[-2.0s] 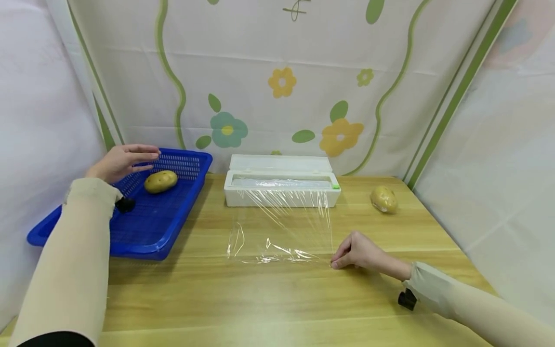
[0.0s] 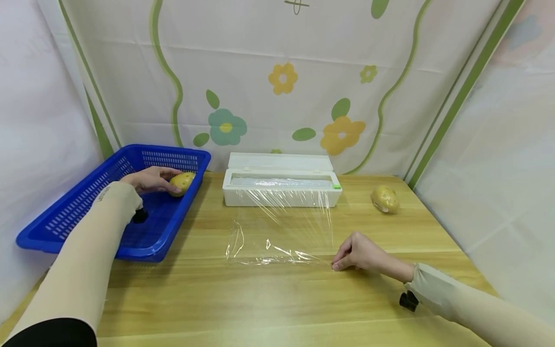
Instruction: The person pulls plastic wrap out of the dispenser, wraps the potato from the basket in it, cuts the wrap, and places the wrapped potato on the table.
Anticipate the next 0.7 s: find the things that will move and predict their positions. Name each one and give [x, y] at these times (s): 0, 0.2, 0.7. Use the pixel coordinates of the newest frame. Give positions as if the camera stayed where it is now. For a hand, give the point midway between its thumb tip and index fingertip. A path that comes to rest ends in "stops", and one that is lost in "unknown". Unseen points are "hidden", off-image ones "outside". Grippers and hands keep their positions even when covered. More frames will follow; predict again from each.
yellow potato: [181, 182] [181, 183] [171, 172]
left hand: [178, 183] [179, 184] [165, 169]

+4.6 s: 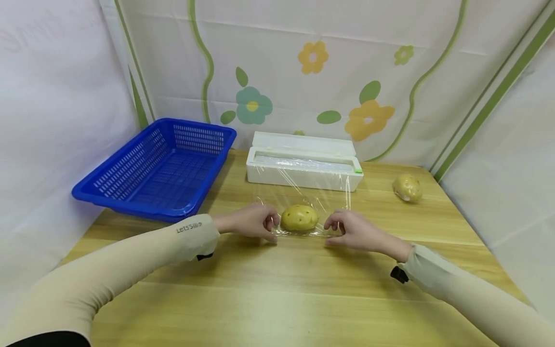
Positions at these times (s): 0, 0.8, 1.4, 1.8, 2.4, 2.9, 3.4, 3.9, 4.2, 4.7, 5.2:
yellow potato: [299, 218] [299, 218] [299, 218] [299, 215] [297, 207] [296, 200] [296, 197] [292, 194] [295, 193] [296, 191] [297, 189]
clear plastic wrap sheet: [303, 205] [303, 204] [301, 200] [303, 198] [303, 195] [300, 193] [298, 191] [295, 189] stops
left hand: [276, 237] [269, 231] [273, 218] [297, 221] [299, 208] [292, 195] [293, 191] [288, 181] [292, 191] stops
right hand: [325, 240] [327, 238] [323, 229] [324, 222] [323, 211] [306, 211] [301, 202] [299, 196] stops

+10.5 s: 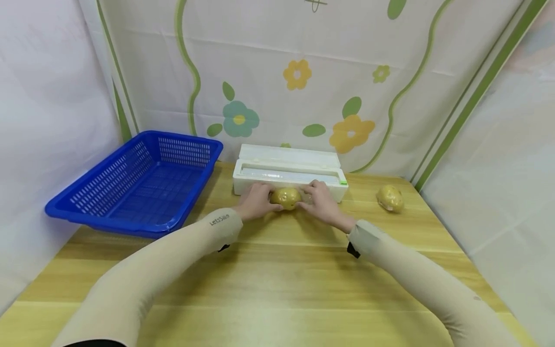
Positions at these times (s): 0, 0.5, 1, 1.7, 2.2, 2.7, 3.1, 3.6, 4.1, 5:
clear plastic wrap sheet: [286, 196] [295, 198] [268, 198] stops
small green slide cutter: [343, 182] [343, 182] [343, 182] [342, 182] [343, 183] [340, 184] [336, 183] [330, 183] [326, 183] [322, 183]
left hand: [280, 202] [286, 201] [311, 191] [340, 179] [345, 183] [342, 184] [338, 182] [333, 184] [329, 182] [323, 183]
right hand: [298, 197] [342, 180] [345, 183] [345, 184] [345, 184] [343, 185] [339, 186] stops

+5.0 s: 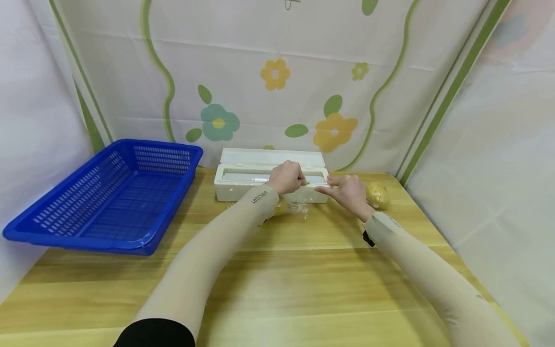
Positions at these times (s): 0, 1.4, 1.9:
small green slide cutter: [306, 184] [245, 178] [228, 176]
left hand: [307, 184] [244, 178] [225, 178]

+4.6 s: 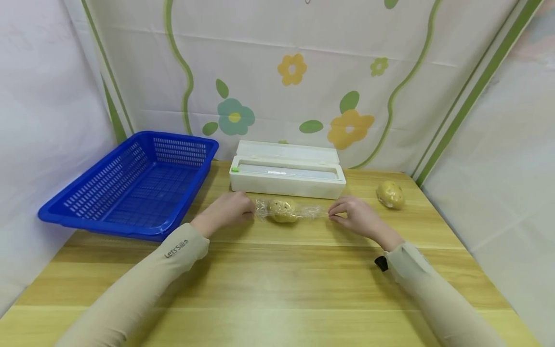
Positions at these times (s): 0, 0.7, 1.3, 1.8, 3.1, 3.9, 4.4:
left hand: [245, 217] [253, 218] [268, 202] [279, 205] [285, 217] [286, 229] [289, 223]
right hand: [331, 219] [325, 219] [322, 213] [307, 206] [292, 242] [293, 226] [295, 222]

